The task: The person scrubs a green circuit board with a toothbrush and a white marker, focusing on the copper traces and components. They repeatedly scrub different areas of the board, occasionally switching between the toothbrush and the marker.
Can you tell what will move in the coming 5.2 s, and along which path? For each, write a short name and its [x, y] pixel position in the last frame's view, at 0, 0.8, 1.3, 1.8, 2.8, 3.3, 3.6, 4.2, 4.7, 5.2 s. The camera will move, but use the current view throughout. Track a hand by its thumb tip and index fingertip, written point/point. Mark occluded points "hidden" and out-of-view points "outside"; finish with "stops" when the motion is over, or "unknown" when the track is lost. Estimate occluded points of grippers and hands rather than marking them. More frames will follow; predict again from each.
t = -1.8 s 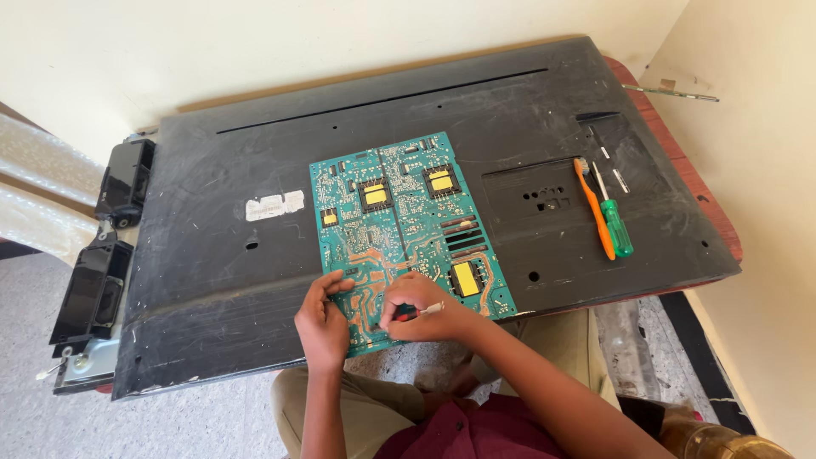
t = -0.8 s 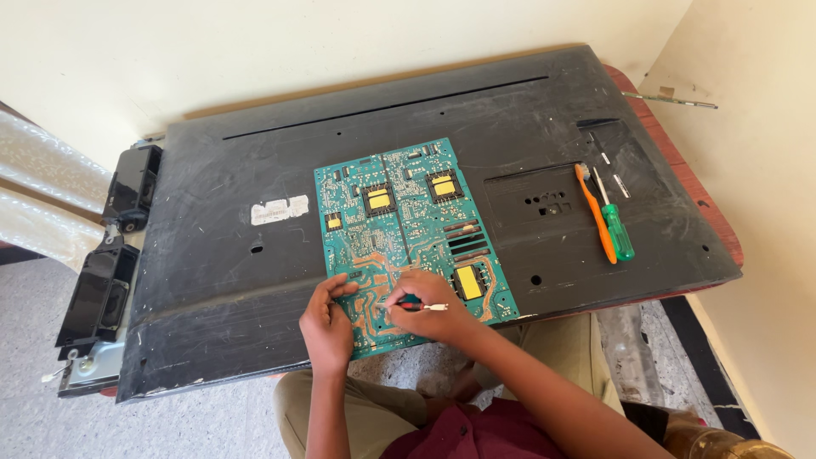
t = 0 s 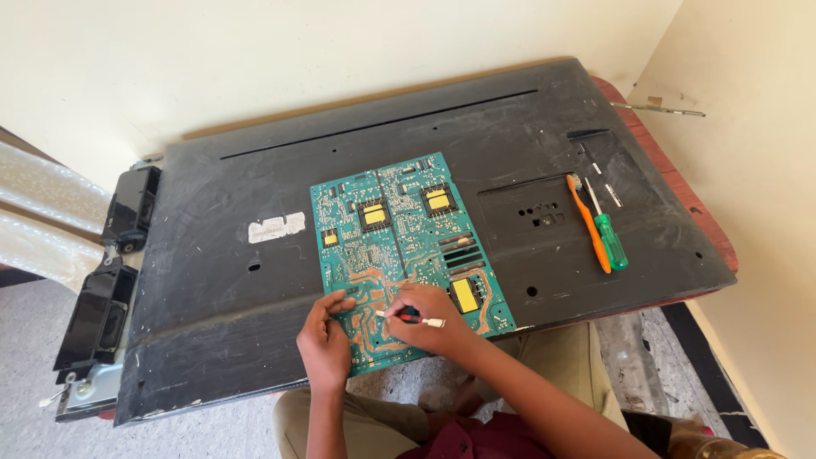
red and black metal-tipped scraper tool: [411, 319] [399, 320] [383, 292] [357, 287] [344, 298] [414, 305] [426, 316] [422, 336] [431, 334] [430, 330]
left hand: [328, 325]/[337, 293] [326, 323]/[335, 290] [326, 324]/[333, 291] [323, 322]/[330, 288] [347, 388]/[340, 353] [349, 319]/[349, 296] [338, 327]/[347, 303] stops
right hand: [388, 326]/[391, 319] [381, 320]/[380, 310] [367, 308]/[362, 301] [351, 305]/[345, 297] [337, 314]/[332, 309] [392, 310]/[393, 301] [408, 321]/[407, 312] [405, 337]/[406, 334] [403, 349]/[407, 344] [404, 342]/[406, 340]

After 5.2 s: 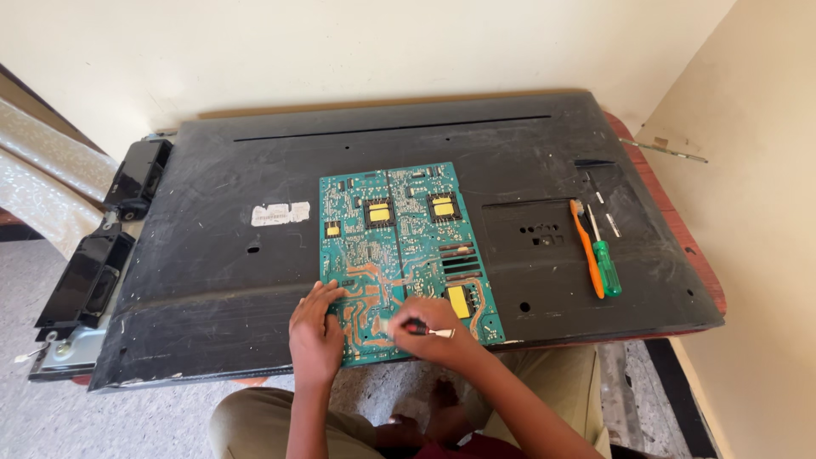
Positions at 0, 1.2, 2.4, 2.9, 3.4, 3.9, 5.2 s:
red and black metal-tipped scraper tool: [417, 329] [418, 346] [414, 350] [436, 343] [451, 332] [430, 321] [426, 257]
right hand: [391, 337]/[392, 335] [400, 354]/[400, 345] [390, 359]/[390, 351] [409, 350]/[412, 348] [423, 339]/[429, 337] [404, 328]/[401, 327] [407, 273]/[405, 268]

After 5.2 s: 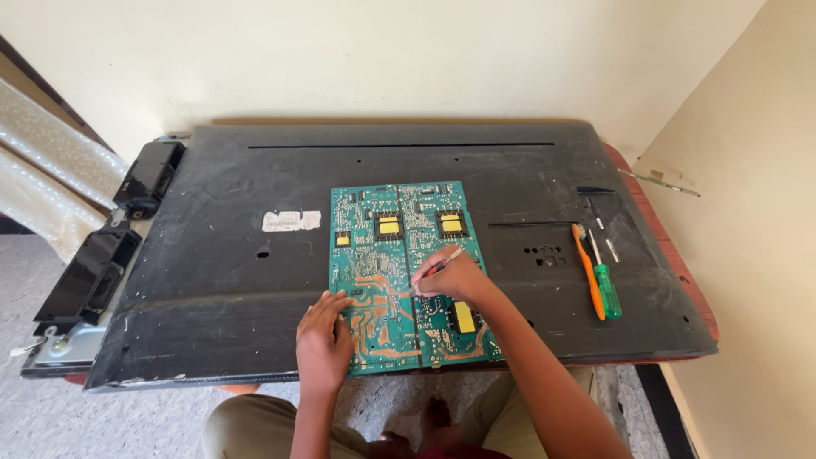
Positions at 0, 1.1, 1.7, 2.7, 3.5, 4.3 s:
red and black metal-tipped scraper tool: [435, 269] [404, 254] [379, 254] [377, 278] [517, 329] [450, 299]
left hand: [336, 317]/[346, 301] [335, 319]/[345, 302] [337, 321]/[347, 304] [367, 319]/[363, 295] [361, 311]/[357, 293] [373, 322]/[372, 297]
right hand: [416, 284]/[414, 279] [392, 277]/[390, 272] [389, 274]/[383, 264] [384, 294]/[378, 276] [497, 319]/[492, 309] [440, 300]/[435, 291]

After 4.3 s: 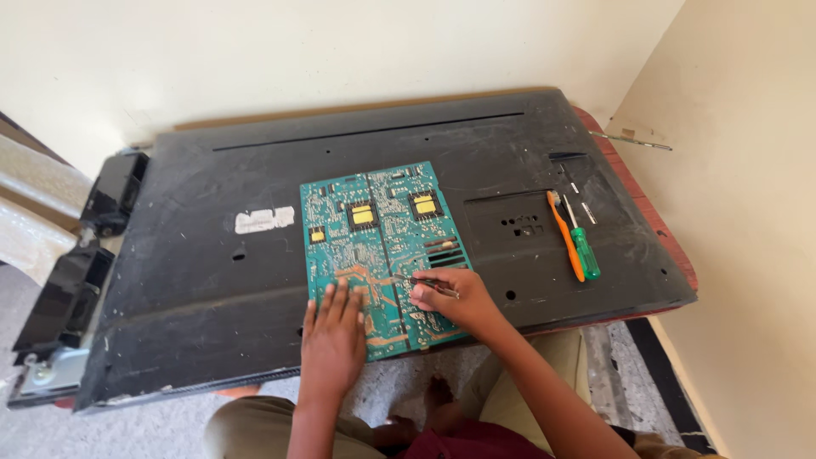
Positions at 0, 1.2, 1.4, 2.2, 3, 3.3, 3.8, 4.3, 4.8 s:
left hand: [357, 315]/[354, 290] [346, 350]/[302, 325] [340, 352]/[312, 324] stops

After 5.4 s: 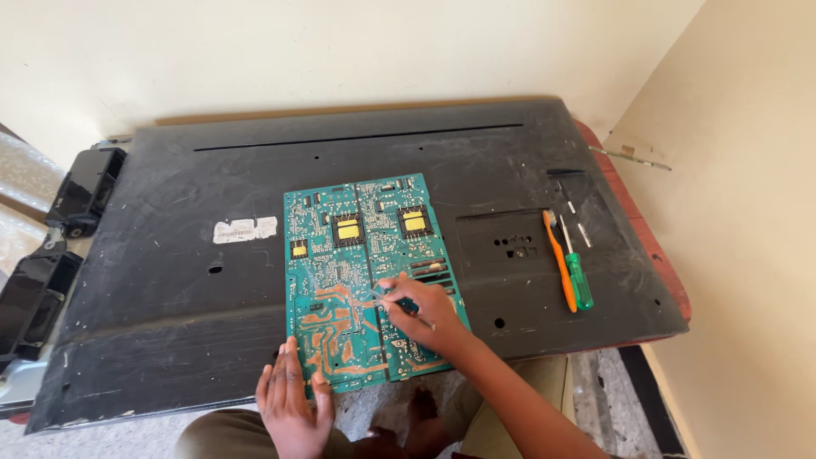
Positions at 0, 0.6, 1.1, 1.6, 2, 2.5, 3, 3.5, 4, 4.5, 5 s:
red and black metal-tipped scraper tool: [403, 306] [412, 305] [404, 308] [403, 307] [407, 305] [405, 305] [408, 294] [408, 291] [407, 295] [420, 289] [427, 248]
left hand: [313, 375]/[287, 344] [314, 376]/[288, 345] [312, 377]/[286, 346] [316, 375]/[290, 343] [315, 376]/[289, 344] [313, 376]/[287, 344] [311, 374]/[287, 341] [311, 374]/[286, 344] [313, 377]/[288, 345] [315, 368]/[290, 340] [362, 314]/[341, 282]
right hand: [388, 307]/[387, 298] [393, 302]/[391, 290] [394, 307]/[392, 298] [389, 316]/[384, 301] [395, 307]/[391, 292] [393, 300]/[391, 291] [392, 298]/[391, 287] [393, 292]/[392, 281] [395, 295]/[393, 284] [403, 286]/[396, 273] [408, 261]/[406, 260]

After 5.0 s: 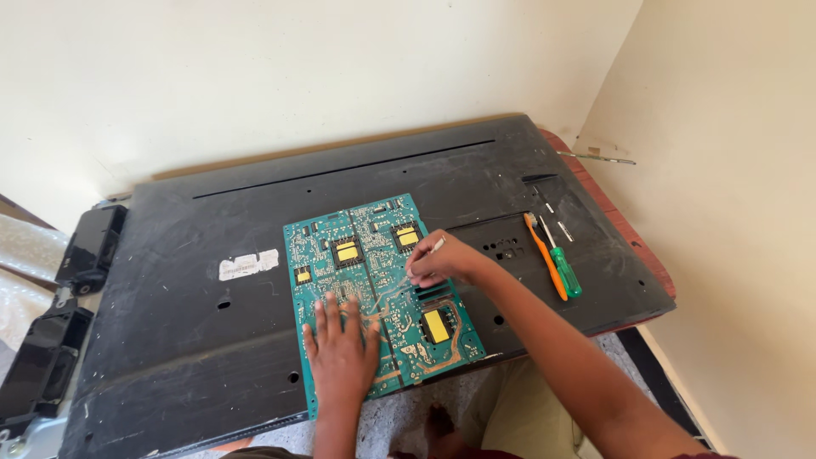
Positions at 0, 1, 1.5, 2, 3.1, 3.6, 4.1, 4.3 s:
red and black metal-tipped scraper tool: [426, 258] [400, 256] [392, 271] [381, 281] [382, 273] [385, 274] [386, 281] [387, 284]
right hand: [410, 272]/[408, 271] [395, 278]/[395, 270] [396, 280]/[393, 274] [386, 286]/[387, 279] [403, 277]/[391, 281] [406, 272]/[392, 281] [405, 279]/[387, 284] [405, 278]/[385, 284]

